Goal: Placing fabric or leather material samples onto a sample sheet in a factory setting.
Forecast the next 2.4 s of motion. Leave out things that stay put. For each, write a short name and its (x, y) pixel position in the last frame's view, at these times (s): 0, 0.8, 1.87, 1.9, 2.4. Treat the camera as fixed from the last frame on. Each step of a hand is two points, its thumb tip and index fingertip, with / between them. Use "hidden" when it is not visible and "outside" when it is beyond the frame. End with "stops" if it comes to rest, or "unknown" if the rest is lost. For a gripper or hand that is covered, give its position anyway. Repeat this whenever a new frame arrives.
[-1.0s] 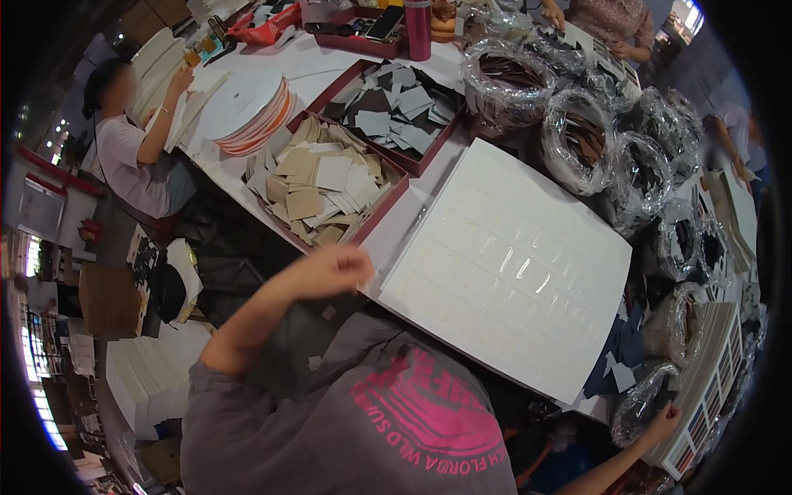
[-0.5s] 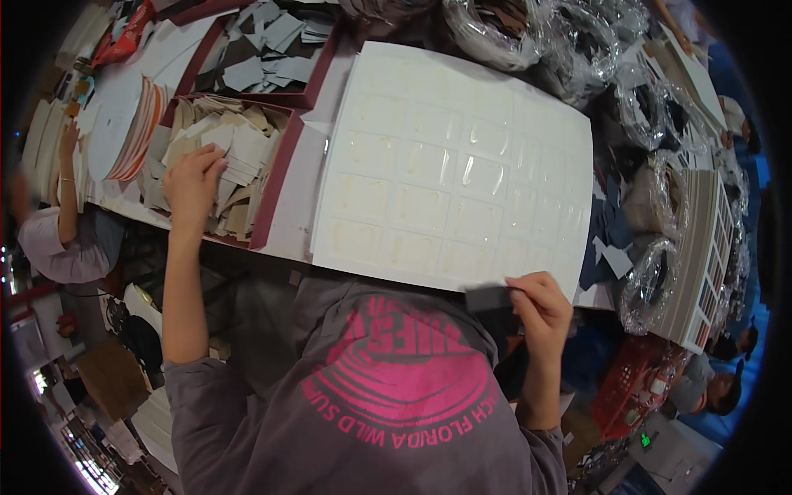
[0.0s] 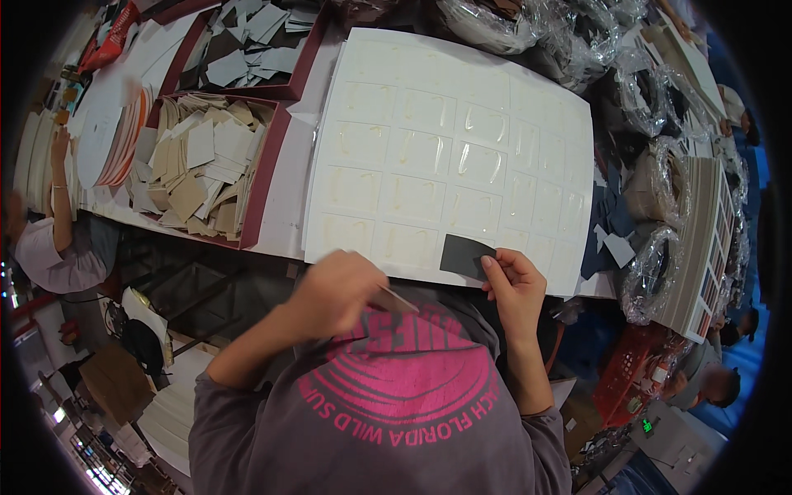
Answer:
tan material swatch: (395, 301) (431, 316) (351, 267) (342, 261) (348, 237)
left hand: (362, 286)/(375, 280) (417, 304)/(422, 301) (327, 261)/(332, 253) (321, 257)/(325, 247) (326, 234)/(322, 231)
right hand: (486, 260)/(488, 256) (481, 257)/(487, 251) (485, 271)/(493, 252) (484, 270)/(492, 250) (498, 265)/(503, 247)

